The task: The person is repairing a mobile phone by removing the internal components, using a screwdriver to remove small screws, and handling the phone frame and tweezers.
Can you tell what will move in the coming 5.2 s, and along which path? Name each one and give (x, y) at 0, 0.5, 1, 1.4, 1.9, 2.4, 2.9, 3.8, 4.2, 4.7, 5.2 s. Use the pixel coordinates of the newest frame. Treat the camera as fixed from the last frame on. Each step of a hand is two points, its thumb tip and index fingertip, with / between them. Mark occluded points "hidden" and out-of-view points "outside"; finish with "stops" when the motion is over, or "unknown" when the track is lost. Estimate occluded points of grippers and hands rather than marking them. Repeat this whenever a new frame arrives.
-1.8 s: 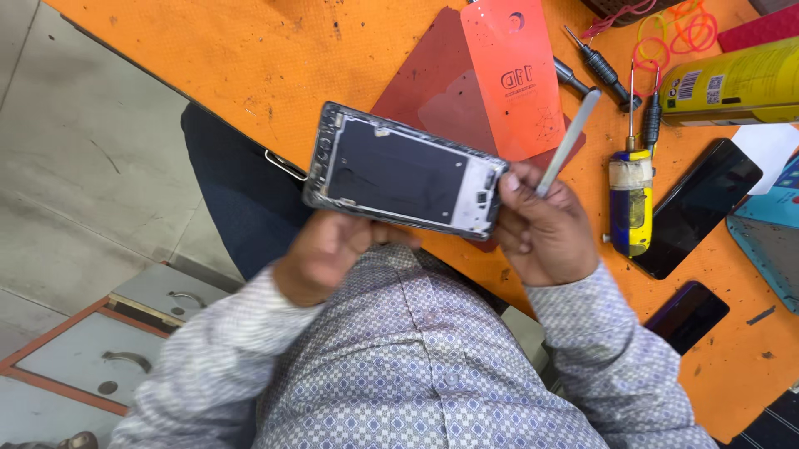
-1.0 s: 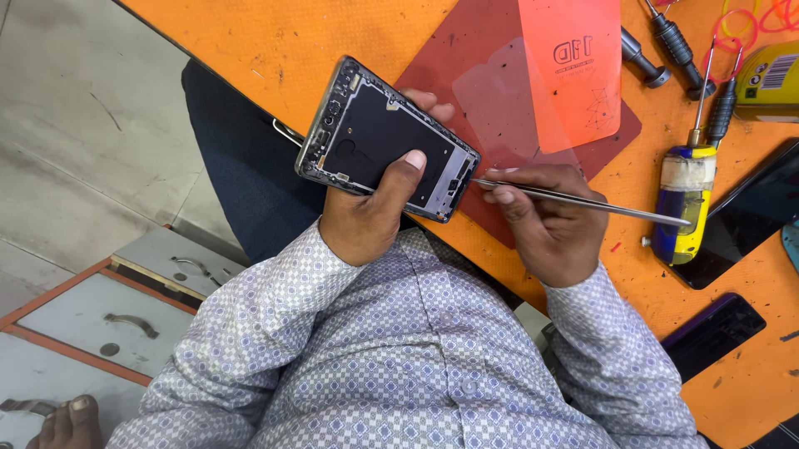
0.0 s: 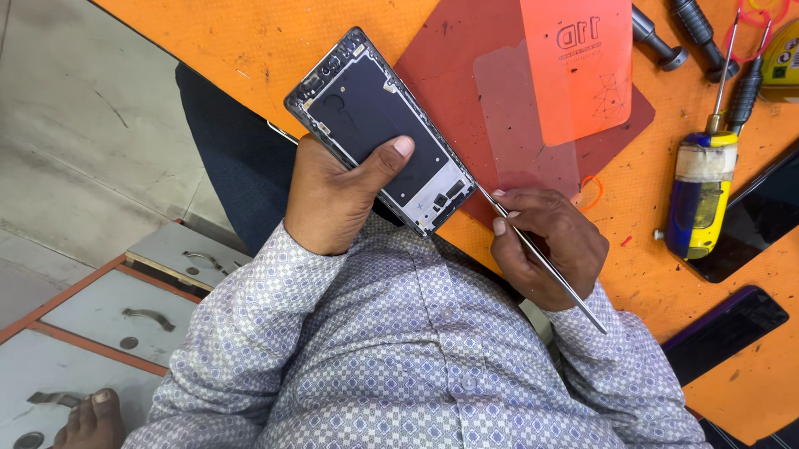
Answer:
opened phone frame: (380, 131) (380, 134) (378, 134) (375, 134) (376, 135) (374, 144) (379, 147) (294, 158) (380, 163) (375, 156) (374, 157)
metal tweezers: (541, 257) (533, 261) (534, 258) (535, 256) (518, 235) (489, 197) (503, 240) (559, 220) (560, 235) (523, 253) (562, 241)
left hand: (402, 145)/(403, 136) (404, 144)/(404, 137) (401, 146)/(402, 139) (399, 143)/(400, 137) (401, 144)/(404, 141) (403, 147)/(406, 144) (401, 148)/(404, 146) (309, 163)/(307, 137) (402, 173)/(402, 166) (395, 164)/(395, 157) (394, 163)/(395, 158)
right hand: (503, 216)/(518, 216) (501, 224)/(513, 232) (496, 213)/(515, 229) (495, 208)/(513, 226) (477, 185)/(493, 194) (455, 163)/(471, 171) (466, 190)/(475, 202) (484, 184)/(501, 185) (495, 213)/(500, 198) (485, 218)/(491, 204) (514, 213)/(505, 199)

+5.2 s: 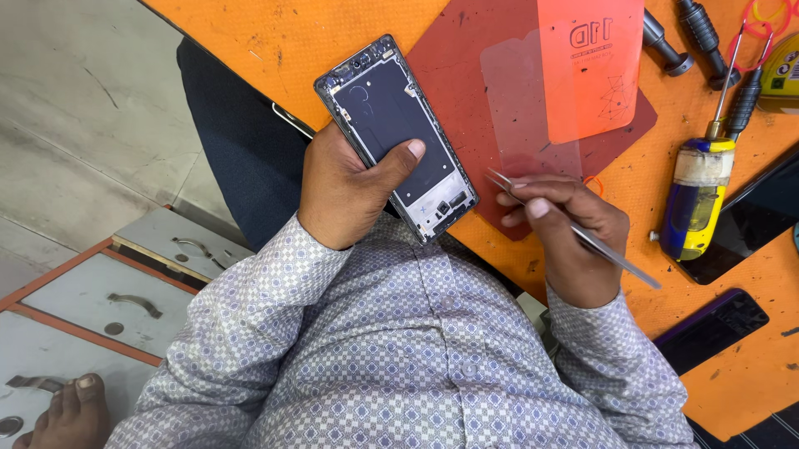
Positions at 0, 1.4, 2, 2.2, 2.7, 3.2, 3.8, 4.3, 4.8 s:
metal tweezers: (574, 228) (552, 266) (538, 264) (541, 265) (540, 258) (540, 251) (515, 167) (522, 168) (490, 95)
left hand: (415, 144)/(416, 140) (428, 170)/(421, 172) (419, 152)/(410, 148) (415, 142)/(408, 132) (421, 143)/(410, 128) (421, 142)/(413, 123) (426, 141)/(421, 126) (426, 144)/(421, 129) (424, 145)/(419, 118)
right hand: (528, 200)/(519, 186) (519, 225)/(533, 226) (502, 221)/(517, 231) (508, 224)/(524, 233) (505, 217)/(517, 225) (501, 204)/(512, 210) (478, 136)/(494, 143) (478, 127)/(491, 137) (445, 64)/(460, 73)

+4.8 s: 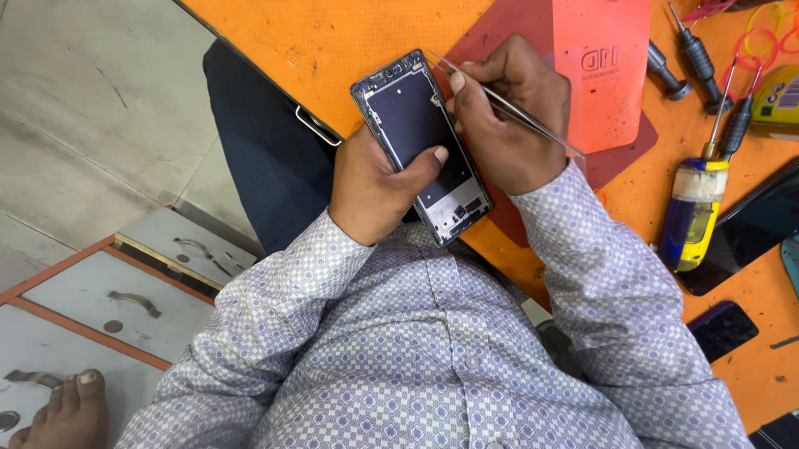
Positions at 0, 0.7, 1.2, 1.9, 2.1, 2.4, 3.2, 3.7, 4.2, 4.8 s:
opened phone frame: (421, 147) (422, 148) (420, 150) (456, 176) (458, 186) (436, 165) (420, 168) stops
metal tweezers: (506, 106) (533, 163) (608, 176) (575, 138) stops
yellow and blue electric rotary tool: (693, 213) (693, 213) (693, 213) (693, 213) (693, 213) (693, 213) (573, 261) (531, 252) (537, 242) (537, 245)
left hand: (440, 152)/(436, 127) (440, 152)/(435, 137) (436, 156)/(438, 136) (485, 166)/(474, 149) (486, 183)/(479, 162) (465, 160)/(457, 147) (431, 165)/(438, 152) (430, 171)/(435, 159) stops
right hand: (462, 77)/(475, 87) (485, 129)/(499, 140) (564, 156)/(580, 188) (505, 163)/(488, 167) (506, 149)/(487, 175) (488, 209)/(479, 213) (556, 270)/(574, 213) (520, 265)/(532, 207) (527, 255)/(534, 198) (528, 257)/(532, 202)

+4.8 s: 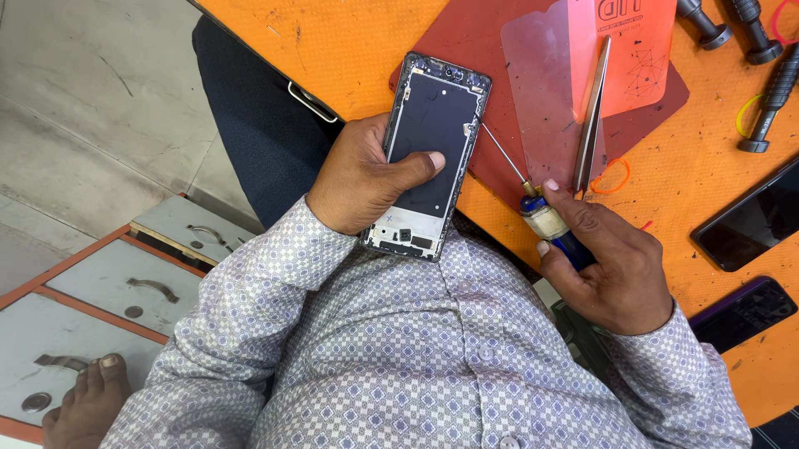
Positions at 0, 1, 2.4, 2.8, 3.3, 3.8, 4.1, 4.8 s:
yellow and blue electric rotary tool: (556, 233) (556, 226) (554, 247) (551, 253) (548, 261) (542, 274) (543, 278) (549, 278)
right hand: (547, 246)/(550, 187) (551, 239)/(552, 178) (545, 259)/(546, 203) (545, 267)/(542, 209) (543, 278)/(537, 218) (539, 290)/(530, 236) (540, 296)/(531, 242) (546, 296)/(537, 241)

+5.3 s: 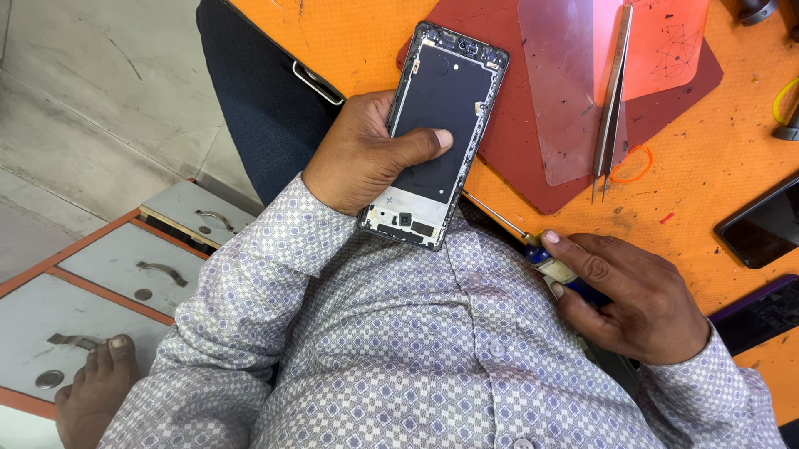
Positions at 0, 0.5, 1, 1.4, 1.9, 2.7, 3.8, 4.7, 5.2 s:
opened phone frame: (436, 136) (436, 135) (436, 133) (435, 134) (434, 135) (434, 131) (421, 114) stops
yellow and blue electric rotary tool: (564, 274) (558, 281) (560, 262) (558, 264) (558, 269) (553, 271) (543, 253) stops
left hand: (445, 140)/(452, 122) (445, 140)/(452, 122) (444, 139)/(451, 125) (444, 139)/(449, 123) (444, 139)/(450, 125) (441, 132)/(444, 118) (437, 111)/(435, 100) stops
right hand: (560, 291)/(551, 233) (556, 299)/(542, 241) (554, 280)/(550, 223) (555, 283)/(548, 227) (556, 285)/(545, 229) (547, 287)/(542, 231) (532, 265)/(542, 207) (534, 270)/(542, 214) (534, 269)/(543, 214)

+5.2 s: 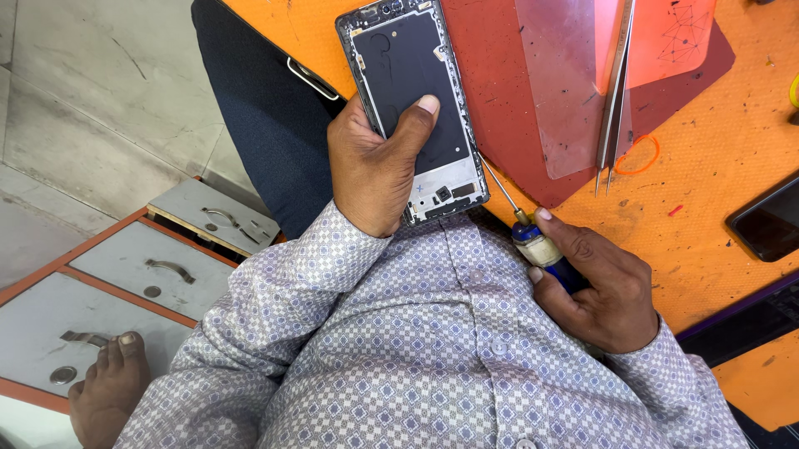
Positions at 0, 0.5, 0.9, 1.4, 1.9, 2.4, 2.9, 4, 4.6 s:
opened phone frame: (413, 109) (412, 108) (413, 106) (427, 118) (424, 117) (423, 115) (421, 115) (421, 115) (442, 116)
yellow and blue electric rotary tool: (546, 256) (547, 257) (542, 265) (558, 235) (564, 246) (564, 253) (564, 264) (559, 286) (580, 276)
left hand: (429, 103)/(427, 95) (429, 103)/(427, 95) (430, 102)/(428, 94) (438, 117)/(440, 102) (434, 118)/(436, 102) (432, 116)/(436, 102) (432, 116)/(434, 100) (431, 114)/(435, 101) (455, 115)/(456, 95)
right hand: (536, 266)/(543, 210) (536, 269)/(542, 213) (532, 278)/(533, 224) (552, 252)/(549, 189) (558, 264)/(554, 204) (561, 270)/(554, 216) (563, 276)/(550, 223) (563, 301)/(547, 251) (572, 284)/(580, 240)

